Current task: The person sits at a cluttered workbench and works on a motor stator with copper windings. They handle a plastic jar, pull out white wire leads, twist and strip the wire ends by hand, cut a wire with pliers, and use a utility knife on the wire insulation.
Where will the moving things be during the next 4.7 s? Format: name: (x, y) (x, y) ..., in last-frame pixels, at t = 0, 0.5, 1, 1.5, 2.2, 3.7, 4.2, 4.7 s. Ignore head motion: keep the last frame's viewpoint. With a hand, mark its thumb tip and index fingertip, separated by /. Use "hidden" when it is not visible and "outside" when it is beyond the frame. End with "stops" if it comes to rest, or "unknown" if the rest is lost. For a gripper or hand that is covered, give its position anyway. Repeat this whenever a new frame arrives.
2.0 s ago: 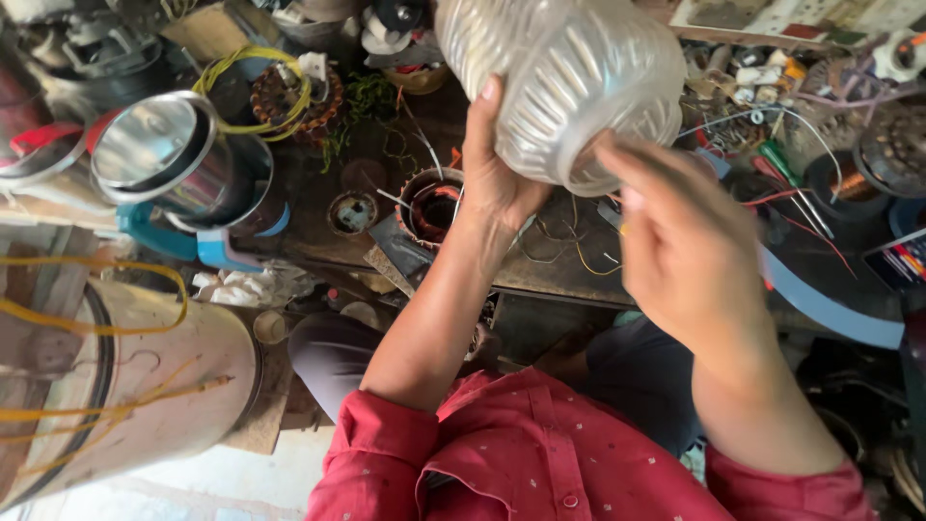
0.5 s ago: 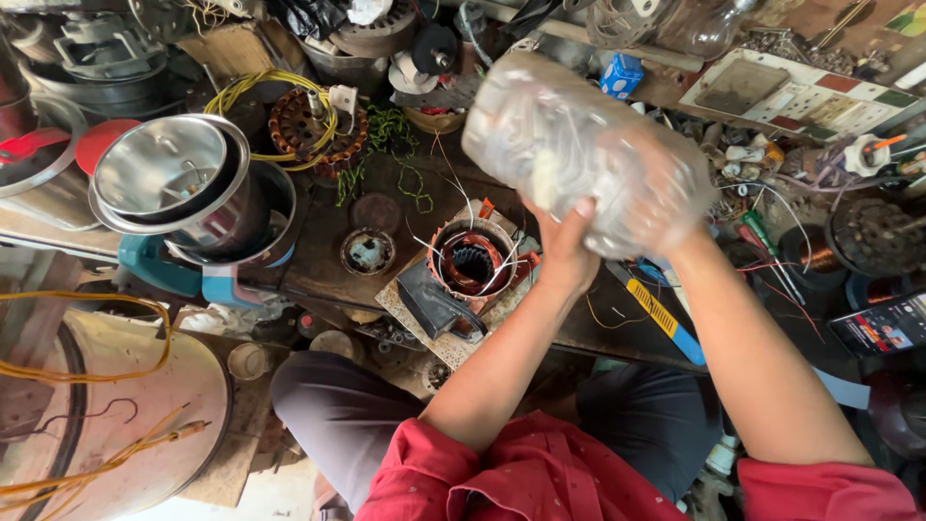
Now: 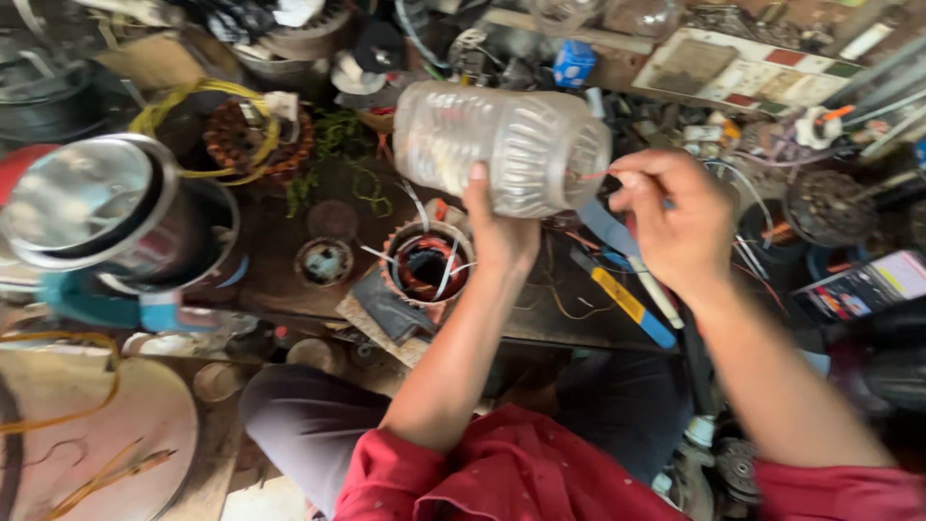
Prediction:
clear ribbed plastic jar: (499, 149) (502, 169) (500, 176) (487, 194) (498, 192) (577, 158) (570, 174) (564, 183)
short thin red wire: (593, 175) (636, 211) (575, 300) (582, 290) (585, 221) hidden hidden hidden
left hand: (472, 167)/(497, 134) (453, 194)/(500, 159) (426, 216)/(492, 175) (418, 216)/(471, 175) (438, 215)/(500, 166) (483, 176)/(550, 143) (507, 180)/(569, 156) (487, 178)/(558, 147)
right hand: (632, 184)/(631, 165) (696, 227)/(715, 216) (599, 300)/(600, 297) (629, 311)/(637, 306) (597, 232)/(628, 223) (676, 214)/(708, 173) (666, 229)/(706, 185) (672, 240)/(708, 197)

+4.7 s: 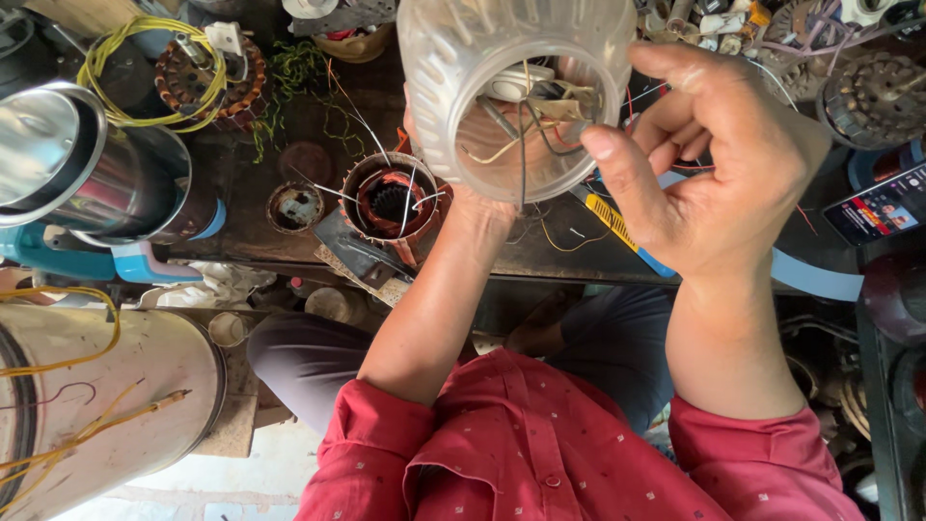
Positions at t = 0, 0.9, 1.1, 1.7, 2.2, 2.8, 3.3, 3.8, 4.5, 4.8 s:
clear ribbed plastic jar: (518, 84) (535, 86) (529, 84) (524, 96) (543, 123) (574, 148) (604, 176) (576, 158) (546, 143) (549, 146)
left hand: (427, 82)/(508, 38) (414, 119)/(495, 64) (402, 98)/(487, 49) (408, 131)/(491, 72) (446, 163)/(511, 107) (511, 206)/(538, 112) (553, 221)/(534, 118) (535, 206)/(521, 123) (514, 181)/(471, 109) (520, 189)/(479, 110)
right hand: (601, 132)/(646, 73) (674, 188)/(694, 166) (671, 204)/(687, 181) (715, 299)/(717, 272) (640, 289)/(616, 260) (616, 274)/(618, 184) (590, 226)/(588, 143) (556, 213)/(548, 144) (518, 188)/(506, 132) (517, 188)/(507, 134)

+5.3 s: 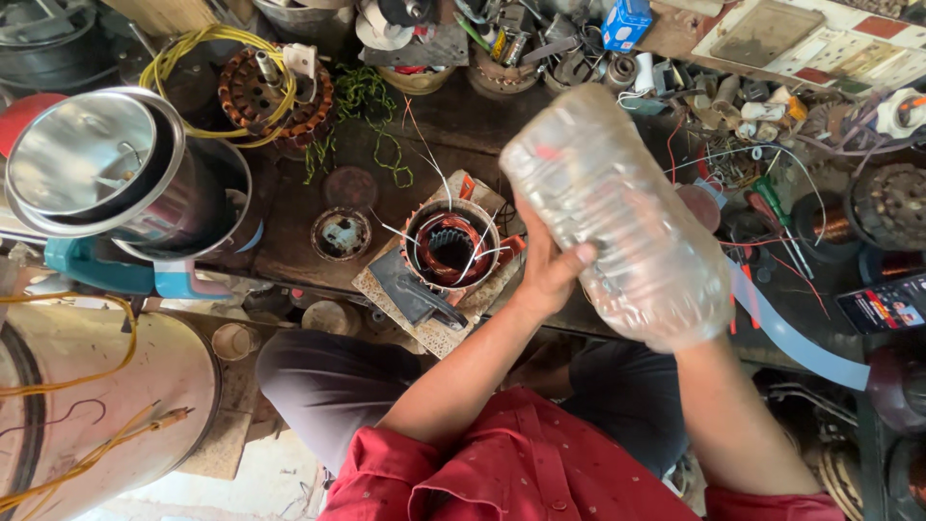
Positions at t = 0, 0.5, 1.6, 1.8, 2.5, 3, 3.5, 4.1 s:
clear ribbed plastic jar: (618, 217) (599, 195) (498, 178) (495, 217) (505, 244) (510, 239) (558, 211) (579, 159)
coiled orange and blue wire: hidden hidden (747, 297) (743, 304) (734, 292) (747, 289) (671, 238) (671, 238)
left hand: (586, 248)/(530, 164) (548, 190)/(549, 156) (458, 186)/(506, 159) (464, 186)/(513, 162) (482, 182)/(534, 166) (485, 191)/(534, 176) (472, 176)/(522, 156) (476, 154)/(533, 127)
right hand: (590, 263)/(616, 201) (627, 285)/(607, 260) (750, 317)/(769, 314) (744, 320)/(769, 321) (756, 299)/(776, 295) (776, 259)/(783, 283) (757, 273)/(763, 264) (724, 279)/(725, 270)

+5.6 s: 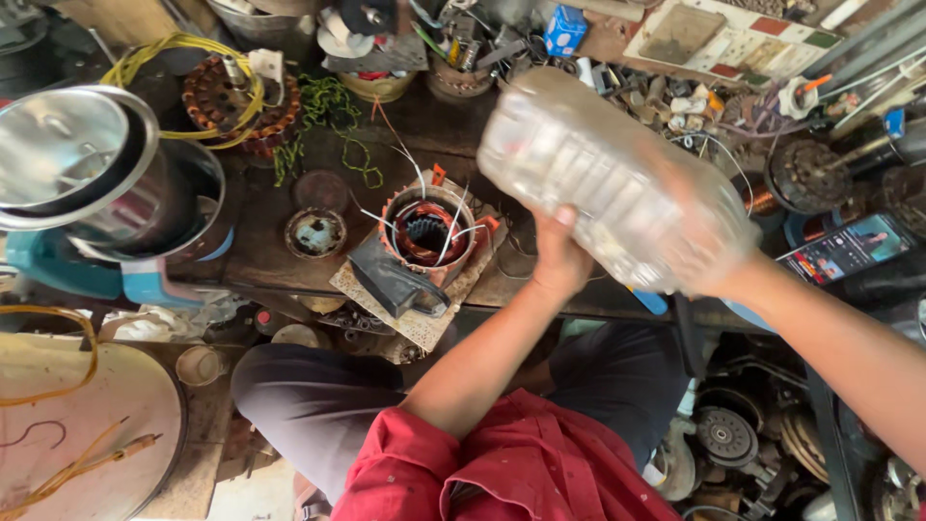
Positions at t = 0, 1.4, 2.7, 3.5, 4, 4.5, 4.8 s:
clear ribbed plastic jar: (611, 181) (609, 175) (552, 181) (531, 154) hidden hidden hidden
left hand: (569, 216)/(559, 160) (533, 163)/(551, 139) (488, 171)/(547, 162) (457, 153)/(502, 122) unknown
right hand: (639, 235)/(639, 152) (688, 234)/(685, 223) (711, 317)/(736, 305) (692, 224)/(710, 206) (598, 310)/(601, 298) (580, 279)/(569, 271) (607, 297)/(598, 290)

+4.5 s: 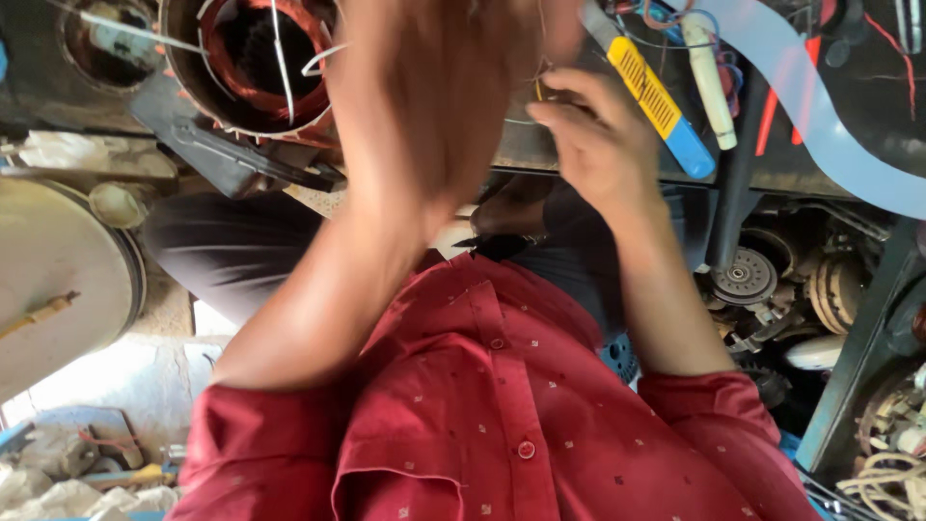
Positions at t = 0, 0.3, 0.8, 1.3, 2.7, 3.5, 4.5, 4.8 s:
grey-white wire lead: (490, 109) (490, 109) (558, 115) (578, 167) (543, 12) (605, 36) (515, 211) (532, 206)
left hand: outside (490, 176)/(484, 161) (479, 104)/(471, 68) (496, 141)/(471, 97) (491, 101)/(509, 97) (555, 80)/(582, 82) (439, 236)/(466, 206) (436, 232)/(464, 199)
right hand: (556, 117)/(536, 105) (591, 152)/(574, 144) (612, 112)/(622, 103) (645, 156)/(653, 146) (682, 27)/(666, 48) (730, 16)/(708, 74) (661, 208)/(629, 218) (634, 217)/(639, 200)

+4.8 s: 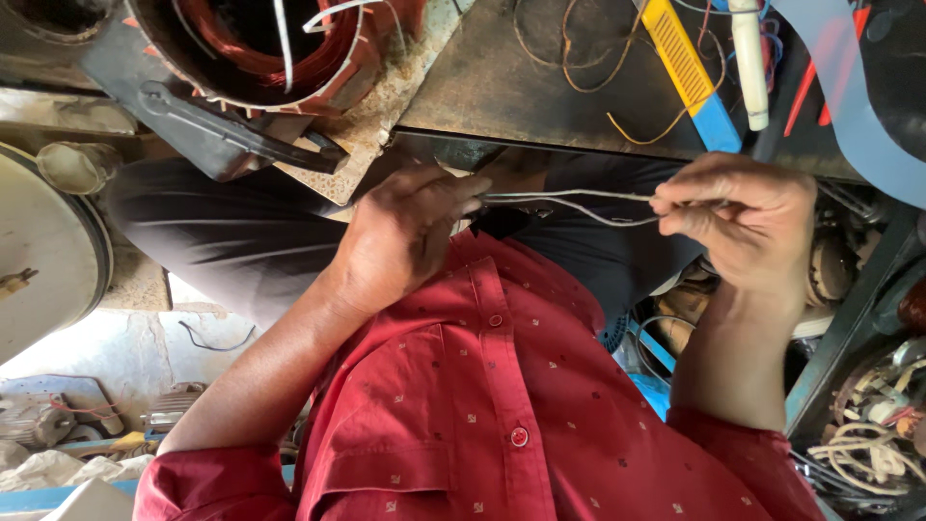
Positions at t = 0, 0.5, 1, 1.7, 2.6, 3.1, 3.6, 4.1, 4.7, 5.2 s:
grey-white wire lead: (572, 200) (577, 207) (511, 157) (558, 102) (539, 177) (544, 146) (491, 112) (536, 106) (552, 153) (558, 186)
thin wire with cream sleeve: hidden hidden hidden (616, 6) (573, 136) (580, 111) outside (520, 2) stops
left hand: (447, 215)/(481, 181) (433, 244)/(454, 227) (490, 173)/(502, 153) (541, 84)/(517, 86) (520, 152)/(518, 143) (534, 125)/(523, 115) (481, 154)/(466, 148) (496, 120)/(505, 132) (519, 156)/(526, 164) (493, 223)/(512, 224)
right hand: (662, 204)/(669, 187) (717, 162)/(704, 165) (553, 114)/(563, 62) outside (608, 127)/(630, 86) (607, 101)/(623, 78) outside (577, 141)/(585, 117) (582, 158)/(587, 143) (659, 143)/(705, 114)

